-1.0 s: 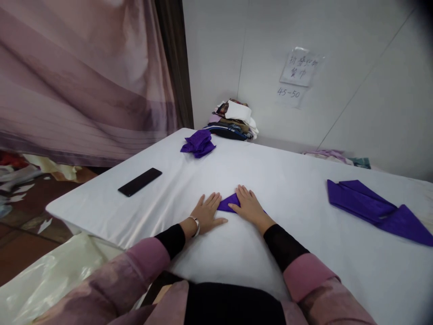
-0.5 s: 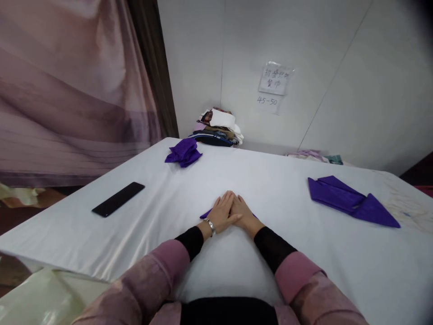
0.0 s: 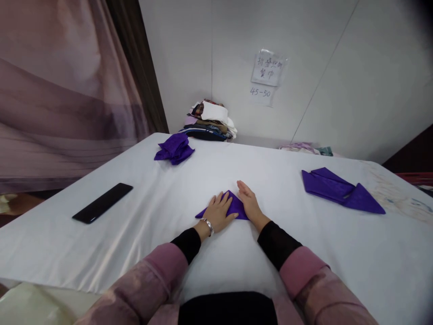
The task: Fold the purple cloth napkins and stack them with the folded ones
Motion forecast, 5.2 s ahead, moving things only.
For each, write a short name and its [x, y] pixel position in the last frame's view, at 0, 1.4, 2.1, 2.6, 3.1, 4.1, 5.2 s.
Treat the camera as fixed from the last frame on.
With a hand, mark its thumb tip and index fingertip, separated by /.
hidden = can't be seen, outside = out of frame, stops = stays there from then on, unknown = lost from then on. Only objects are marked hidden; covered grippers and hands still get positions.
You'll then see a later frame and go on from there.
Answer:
purple napkin folded into a triangle: [229, 207] [230, 208] [216, 206] [221, 204] [217, 205] [218, 209] [219, 208]
right hand: [237, 193]/[237, 180] [253, 236]/[249, 213] [220, 211]/[224, 190] [219, 214]/[223, 193] [220, 213]/[224, 193] [222, 215]/[225, 197] [221, 216]/[224, 197]

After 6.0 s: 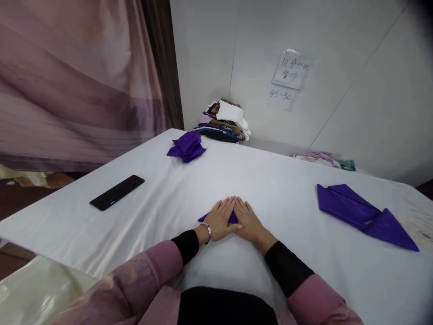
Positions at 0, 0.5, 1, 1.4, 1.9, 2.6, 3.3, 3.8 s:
purple napkin folded into a triangle: [229, 216] [236, 214] [237, 215] [237, 213] [230, 212] [240, 221] [251, 208] [255, 218]

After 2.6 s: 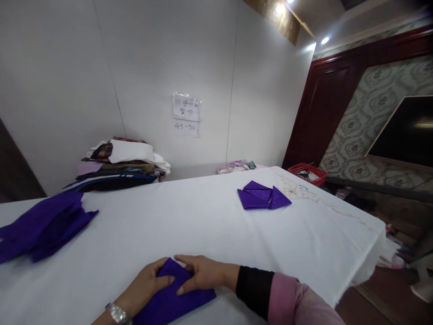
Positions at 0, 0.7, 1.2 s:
purple napkin folded into a triangle: [173, 292] [185, 260] [193, 269]
left hand: [178, 278]/[181, 269] [181, 248]/[179, 244] [182, 249]/[182, 245]

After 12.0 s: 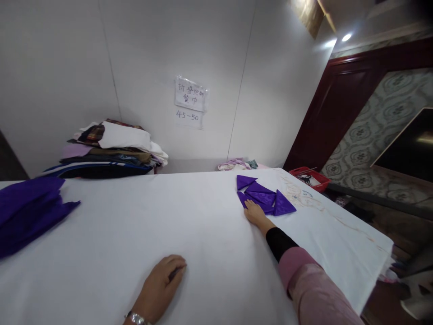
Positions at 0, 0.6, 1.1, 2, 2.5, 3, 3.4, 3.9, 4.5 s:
purple cloth napkin: [30, 208] [30, 208] [30, 208] [30, 208] [23, 216] [107, 217] [171, 249] [175, 252] [149, 248]
left hand: [184, 268]/[187, 268] [184, 267]/[186, 267] [183, 264]/[186, 265] [117, 252]/[121, 247] [11, 242]/outside [102, 258]/[125, 238] outside/[173, 295] [163, 267]/[160, 241] [53, 273]/[49, 270]
right hand: [246, 209]/[245, 202] [243, 210]/[246, 202] [226, 240]/[225, 224] [224, 233]/[225, 221] unknown

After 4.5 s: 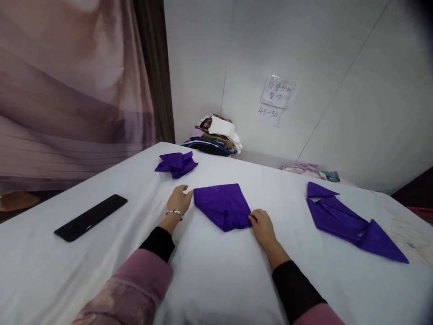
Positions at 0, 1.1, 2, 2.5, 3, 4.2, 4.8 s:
purple cloth napkin: [223, 205] [229, 213] [218, 204] [239, 213] [245, 213] [243, 224] [231, 218]
left hand: [193, 191]/[191, 189] [218, 195]/[217, 197] [171, 170]/[169, 172] [193, 195]/[191, 189] [200, 206]/[201, 209] [214, 194]/[216, 195] unknown
right hand: [250, 215]/[248, 217] [263, 207]/[260, 197] [284, 208]/[281, 205] [294, 228]/[289, 224] [291, 239]/[283, 237] [286, 214]/[282, 216] [284, 221]/[282, 221]

